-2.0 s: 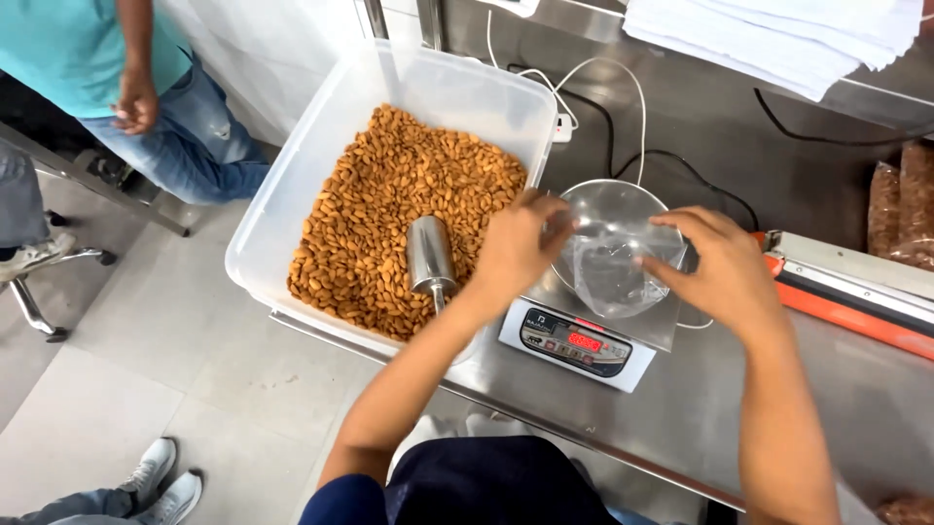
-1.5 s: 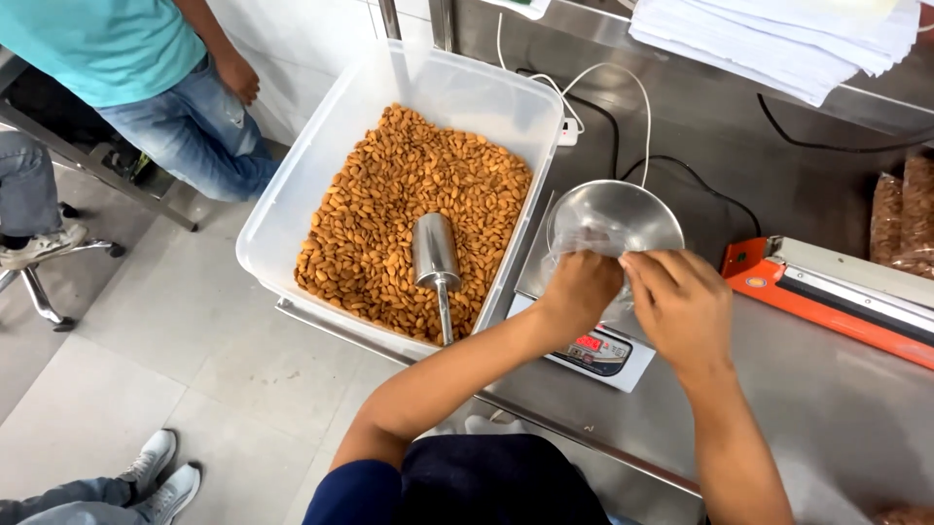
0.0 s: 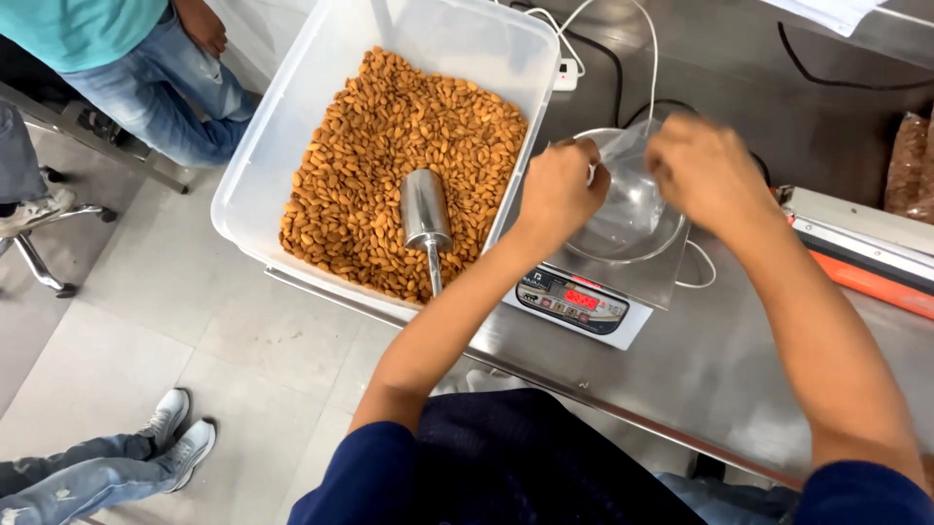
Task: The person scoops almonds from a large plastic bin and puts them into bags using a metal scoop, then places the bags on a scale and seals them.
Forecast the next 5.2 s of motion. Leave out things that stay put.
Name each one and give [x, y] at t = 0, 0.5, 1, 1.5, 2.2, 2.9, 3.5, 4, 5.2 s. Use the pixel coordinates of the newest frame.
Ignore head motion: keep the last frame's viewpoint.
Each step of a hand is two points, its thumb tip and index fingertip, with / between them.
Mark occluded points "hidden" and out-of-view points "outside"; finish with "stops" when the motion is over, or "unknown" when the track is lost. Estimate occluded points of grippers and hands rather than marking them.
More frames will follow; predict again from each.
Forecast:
metal scoop: [425, 210] [425, 210] [425, 210] [425, 210] [425, 210] [425, 210] [425, 210] [422, 214] [435, 234]
clear plastic bag: [628, 187] [645, 208] [636, 213] [643, 205] [633, 210] [627, 227] stops
left hand: [603, 171]/[592, 163] [614, 200]/[601, 203] [608, 200]/[591, 203] [605, 193]/[600, 185] [607, 177]/[631, 157] [554, 284]/[565, 254] [353, 411]/[363, 423] [195, 203]/[177, 187] [255, 179]/[240, 160]
right hand: [660, 171]/[655, 163] [613, 204]/[612, 202] [605, 205]/[601, 206] [683, 249]/[633, 241] [681, 235]/[646, 229] [681, 255]/[673, 223] [498, 451]/[498, 438] [424, 290]/[448, 289] [428, 244]/[434, 269]

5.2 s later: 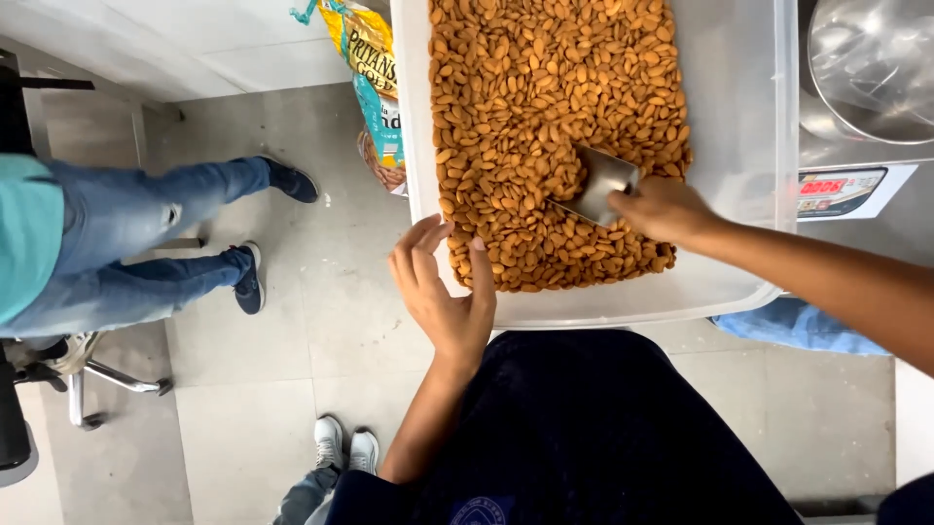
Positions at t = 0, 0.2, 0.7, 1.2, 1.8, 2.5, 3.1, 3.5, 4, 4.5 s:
metal scoop: [598, 184] [569, 178] [570, 152] [655, 182] outside outside outside outside outside outside
left hand: [477, 240]/[449, 226] [478, 239]/[453, 225] outside outside [718, 300]/[712, 279] [685, 261]/[686, 251] [689, 260]/[686, 251] [690, 261]/[686, 250] [687, 266]/[681, 253] [694, 269]/[689, 255]
right hand: [609, 201]/[618, 224] [568, 185]/[591, 220] [604, 192]/[604, 213] [719, 236]/[720, 272] outside outside outside outside outside outside

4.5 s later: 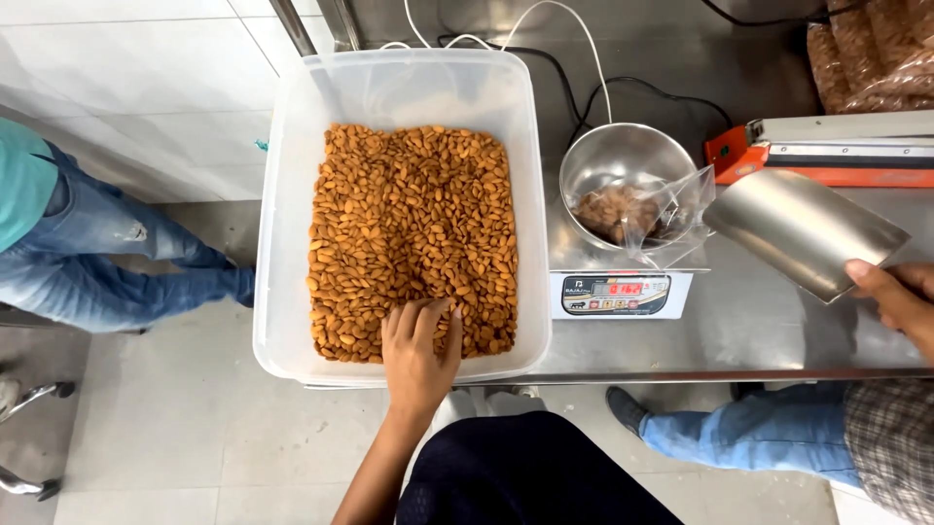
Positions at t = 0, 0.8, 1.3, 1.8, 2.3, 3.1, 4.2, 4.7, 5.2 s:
metal scoop: [803, 233] [794, 91] [777, 78] [593, 174] [415, 227] [376, 205] [471, 193] [722, 222] [709, 238]
clear plastic bag: [649, 214] [663, 197] [650, 190] [622, 188] stops
left hand: [455, 313]/[447, 300] [615, 191]/[615, 188] [635, 156]/[605, 169] [425, 286]/[409, 301] [354, 303]/[341, 318] [365, 319]/[346, 337] [332, 308]/[306, 305] [306, 294]/[190, 254] [338, 285]/[252, 237]
right hand: [852, 272]/[861, 299] [725, 193]/[763, 180] [704, 173]/[754, 169] [631, 215]/[665, 235] [430, 243]/[459, 266] [373, 220]/[399, 240] [509, 244]/[514, 265] [754, 286]/[761, 328] [755, 283]/[759, 329]

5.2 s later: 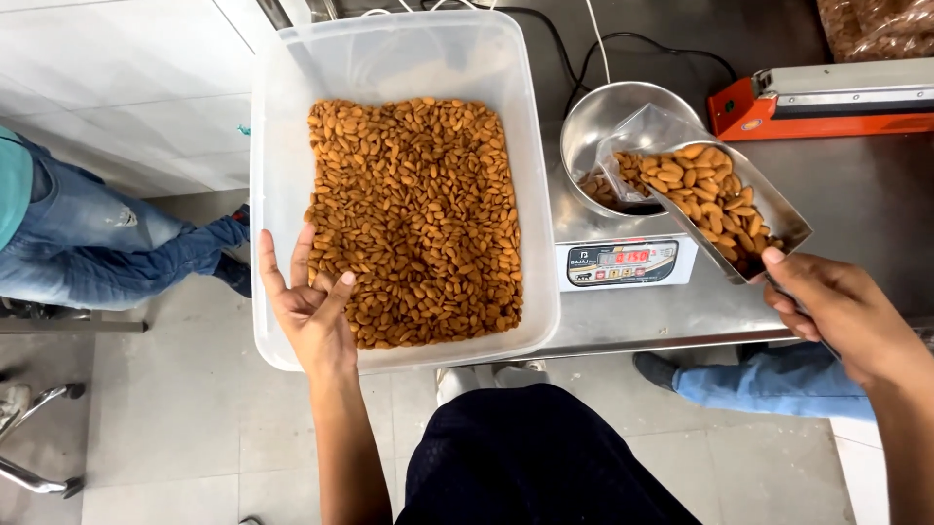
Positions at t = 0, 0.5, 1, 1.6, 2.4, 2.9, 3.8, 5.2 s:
metal scoop: [725, 209] [719, 194] [730, 184] [788, 94] [817, 49] [832, 69] [420, 179] [382, 142]
clear plastic bag: [635, 160] [635, 160] [635, 160] [635, 160] [658, 162] [660, 178] [635, 162] [635, 162]
left hand: [350, 278]/[260, 233] [327, 276]/[252, 244] [296, 285]/[249, 250] [536, 191]/[524, 212] [630, 151]/[606, 158] [620, 170]/[580, 183] [274, 173]/[274, 194] [266, 179]/[258, 192]
right hand: [774, 252]/[779, 298] [761, 220]/[750, 267] [777, 206]/[782, 250] [775, 199]/[794, 181] [726, 163]/[771, 140] [723, 179]/[776, 160] [430, 192]/[450, 215] [414, 180]/[431, 203]

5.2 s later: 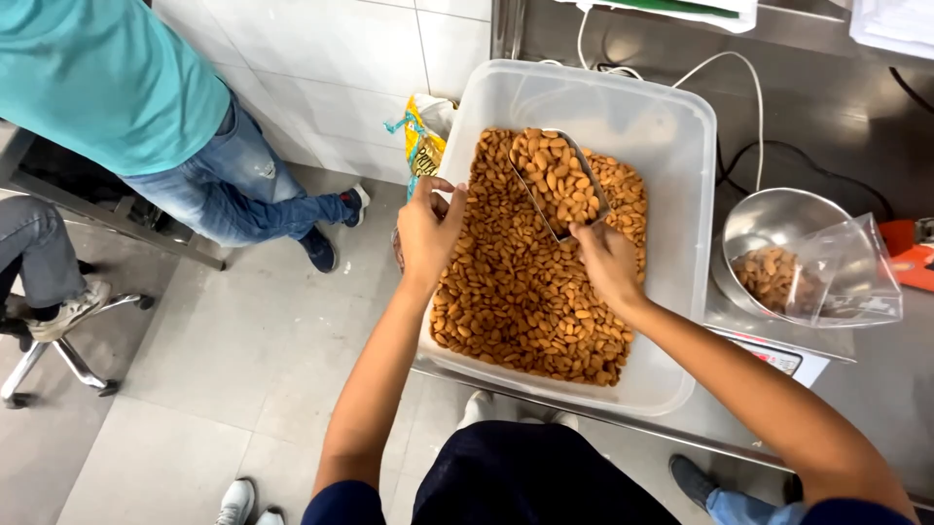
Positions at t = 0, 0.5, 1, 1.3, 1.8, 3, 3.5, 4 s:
metal scoop: [559, 184] [652, 259] [901, 353] outside [907, 360] [900, 340] outside hidden
left hand: [462, 188]/[447, 196] [455, 196]/[447, 192] [458, 190]/[446, 196] [685, 261]/[675, 252] [815, 265]/[788, 257] [708, 294]/[680, 292] [508, 322]/[493, 324] [470, 305]/[460, 273]
right hand: [576, 226]/[583, 252] [682, 315]/[690, 342] [929, 429]/[925, 464] outside outside outside outside unknown

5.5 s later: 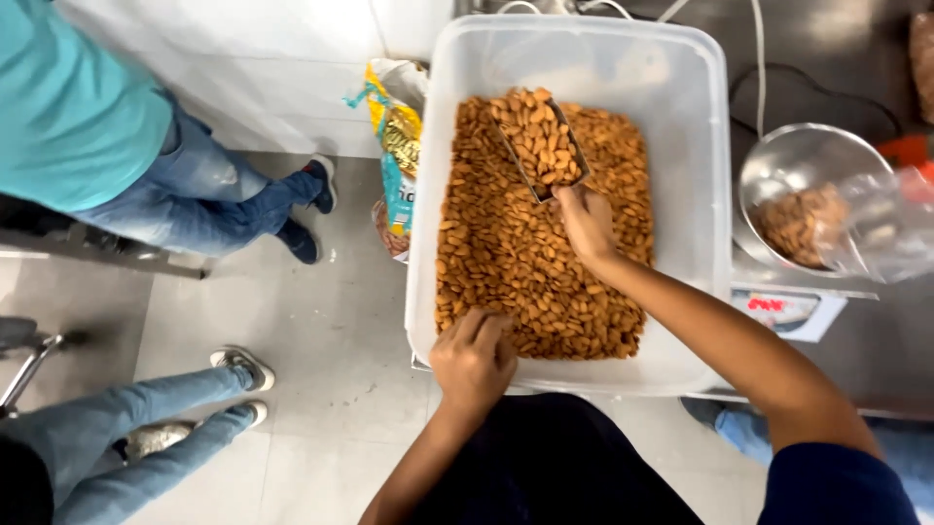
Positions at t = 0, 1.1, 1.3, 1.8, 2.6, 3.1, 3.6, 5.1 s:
metal scoop: [540, 144] [681, 301] [731, 291] outside outside outside outside outside
left hand: [497, 335]/[504, 321] [479, 316]/[493, 305] [476, 315]/[490, 305] [475, 314]/[490, 303] [475, 312]/[490, 303] [474, 313]/[491, 303] [474, 310]/[489, 302] [479, 318]/[491, 308]
right hand: [556, 186]/[570, 216] [708, 380]/[710, 378] [762, 380]/[748, 361] outside outside outside outside outside

